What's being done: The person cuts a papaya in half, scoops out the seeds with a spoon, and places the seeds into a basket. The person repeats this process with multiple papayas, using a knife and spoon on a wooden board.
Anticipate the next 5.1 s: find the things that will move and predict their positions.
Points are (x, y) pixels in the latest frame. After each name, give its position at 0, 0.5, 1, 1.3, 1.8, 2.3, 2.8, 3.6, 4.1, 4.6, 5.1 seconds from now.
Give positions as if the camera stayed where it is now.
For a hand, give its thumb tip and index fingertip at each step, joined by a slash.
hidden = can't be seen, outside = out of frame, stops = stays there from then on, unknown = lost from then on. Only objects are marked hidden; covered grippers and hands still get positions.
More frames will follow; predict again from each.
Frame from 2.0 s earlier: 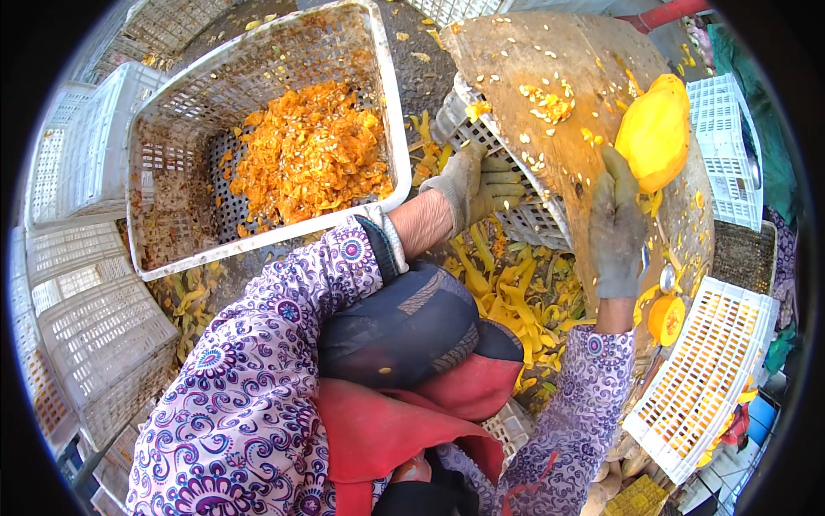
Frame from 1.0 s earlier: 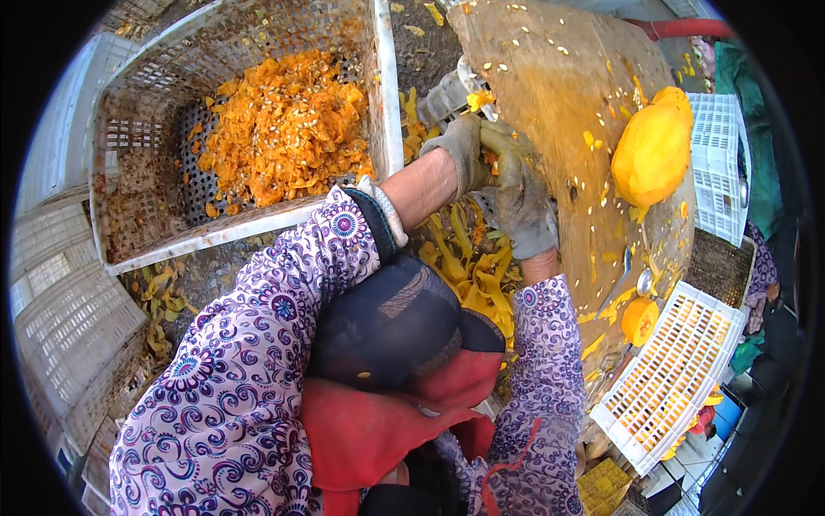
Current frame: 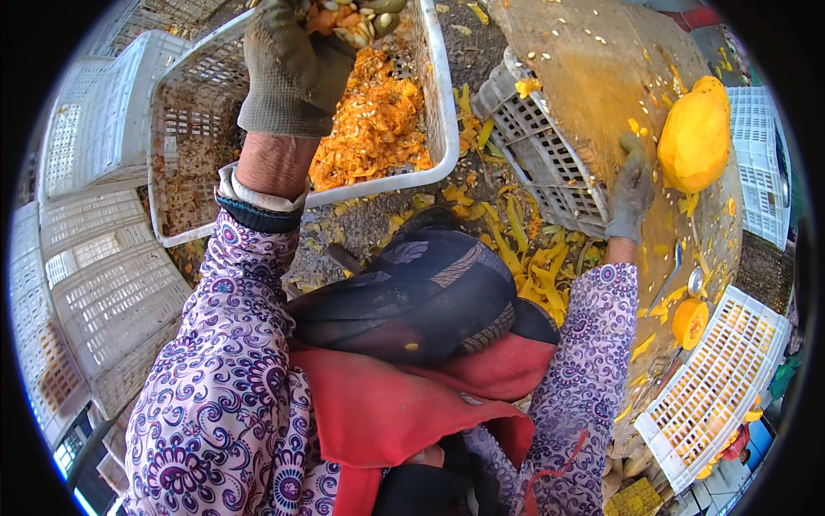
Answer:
metal spoon: (672, 270) (672, 270) (672, 270) (672, 270) (672, 270) (669, 262) (674, 299) (683, 283) (689, 272) (695, 288) (672, 332)
cut papaya piece with seed cavity: (690, 322) (690, 322) (690, 322) (690, 322) (690, 322) (690, 322) (690, 322) (683, 306) (661, 243) (667, 224) (664, 250)
long strip of yellow peel: hidden hidden (641, 317) (641, 317) (641, 317) (614, 308) (636, 312) (630, 314) stops
left hand: outside (262, 41)/(286, 38) (242, 8)/outside (309, 91)/(316, 62) (365, 30)/(365, 3) (505, 55)/(519, 19) (597, 153)/(620, 138) (633, 269)/(651, 259) (659, 244)/(667, 216) (666, 233)/(682, 205) (660, 249)/(683, 238)
right hand: (635, 152)/(626, 142) (628, 148)/(625, 138) (617, 147)/(618, 144) (610, 140)/(609, 140) (636, 164)/(633, 160) (658, 274)/(661, 277) (653, 315)/(650, 313) (682, 313)/(678, 321) (664, 260)/(659, 270) (682, 288)/(674, 289) (656, 338)/(661, 340)

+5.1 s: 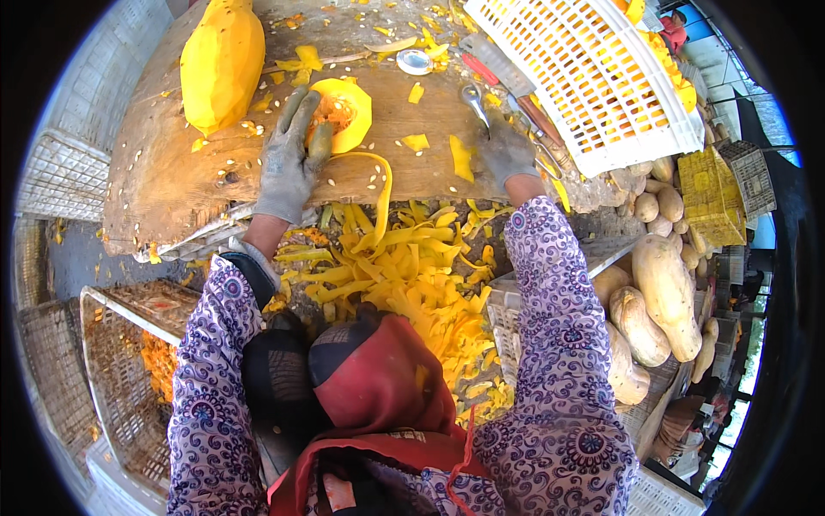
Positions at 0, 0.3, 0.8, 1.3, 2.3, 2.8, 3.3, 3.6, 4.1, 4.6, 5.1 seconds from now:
metal spoon: (476, 103) (484, 119) stops
cleaver with wooden handle: (504, 72) (504, 72) (502, 69) (499, 67) (384, 87) (374, 98) (351, 108) (329, 99) (345, 85) (373, 80) (483, 38)
left hand: (323, 129)/(317, 94) (320, 131)/(309, 94) (321, 131)/(287, 100) (327, 130)/(288, 96) (328, 126)/(291, 98) (334, 128)/(296, 99) (339, 126)/(307, 99) (339, 120)/(306, 96) (325, 122)/(295, 93) (312, 125)/(303, 96) (306, 121)/(297, 98)
right hand: (480, 127)/(490, 116) (540, 136)/(545, 131) (524, 102)/(531, 105) (526, 101)/(534, 99) (431, 195)/(436, 177) (417, 200)/(428, 177) (397, 178)/(409, 168) (375, 152)/(391, 151) (379, 144)/(384, 146) (400, 123)/(387, 130) (495, 95)/(505, 91)

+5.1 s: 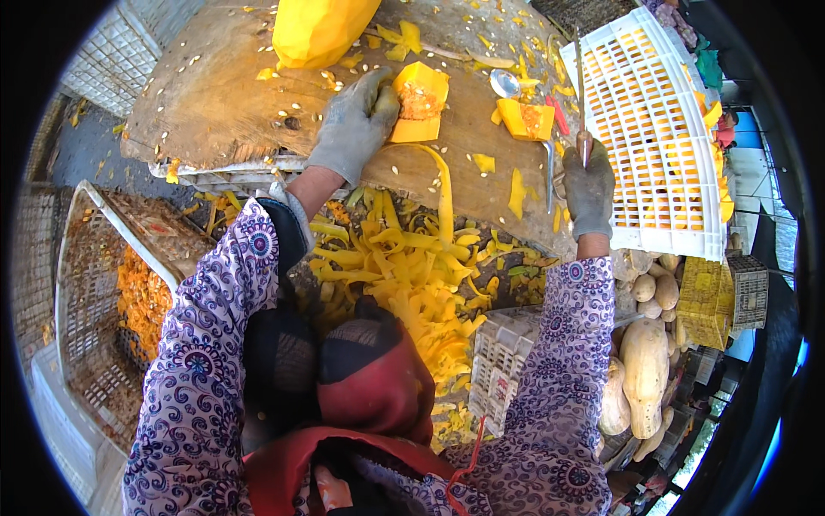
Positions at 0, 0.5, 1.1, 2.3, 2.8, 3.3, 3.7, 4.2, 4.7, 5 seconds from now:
metal spoon: (549, 170) (549, 170) (549, 170) (549, 170) (549, 170) (549, 170) (549, 170) (551, 152) (564, 127) (329, 103)
cut papaya piece with seed cavity: (418, 102) (417, 102) (419, 102) (222, 47) (196, 81) (233, 96) (234, 80) (233, 80) (233, 73) (237, 79)
cleaver with wooden handle: (580, 93) (569, 124) (575, 135) (575, 135) (575, 135) (575, 135) (575, 135) (575, 135) hidden hidden
left hand: (389, 97)/(387, 71) (390, 96)/(385, 72) (392, 97)/(388, 72) (235, 74)/(205, 38) (195, 67)/(196, 63) (229, 70)/(212, 61) (233, 102)/(214, 62) (232, 102)/(217, 62) (237, 90)/(202, 69) (235, 90)/(213, 69)
right hand: (569, 148)/(577, 146) (576, 169)/(587, 165) (469, 107)/(487, 87) (266, 54)/(239, 82) (261, 116)/(271, 129) (427, 172)/(425, 169) (493, 198)/(490, 196) (549, 162)/(560, 155) (557, 149)/(547, 152) (355, 119)/(364, 92)

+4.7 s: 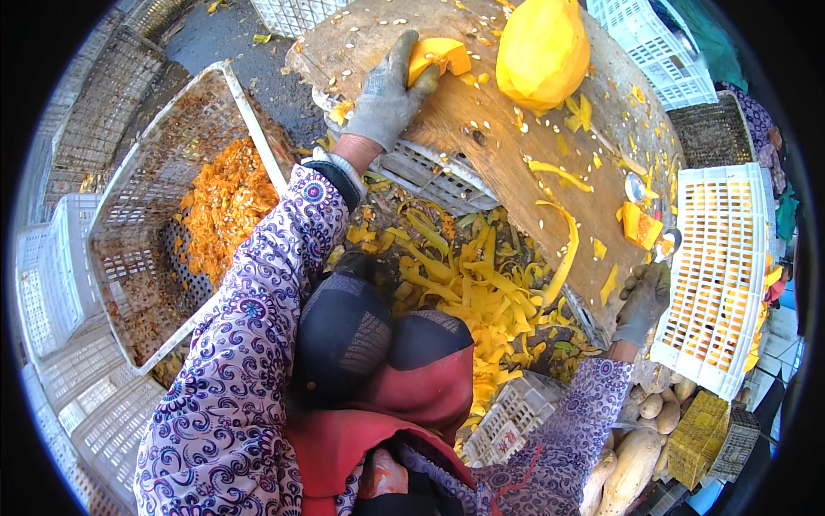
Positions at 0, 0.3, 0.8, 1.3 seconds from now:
metal spoon: (665, 246) (525, 143) (478, 119) (449, 98)
cut papaya piece with seed cavity: (438, 58) (438, 65) stops
left hand: (437, 75)/(409, 35) (434, 74)/(417, 41) (429, 88)/(424, 38) (430, 78)/(430, 41)
right hand: (653, 262)/(644, 260) (542, 171)/(553, 150) (474, 139)/(478, 150) (452, 113)/(438, 140)

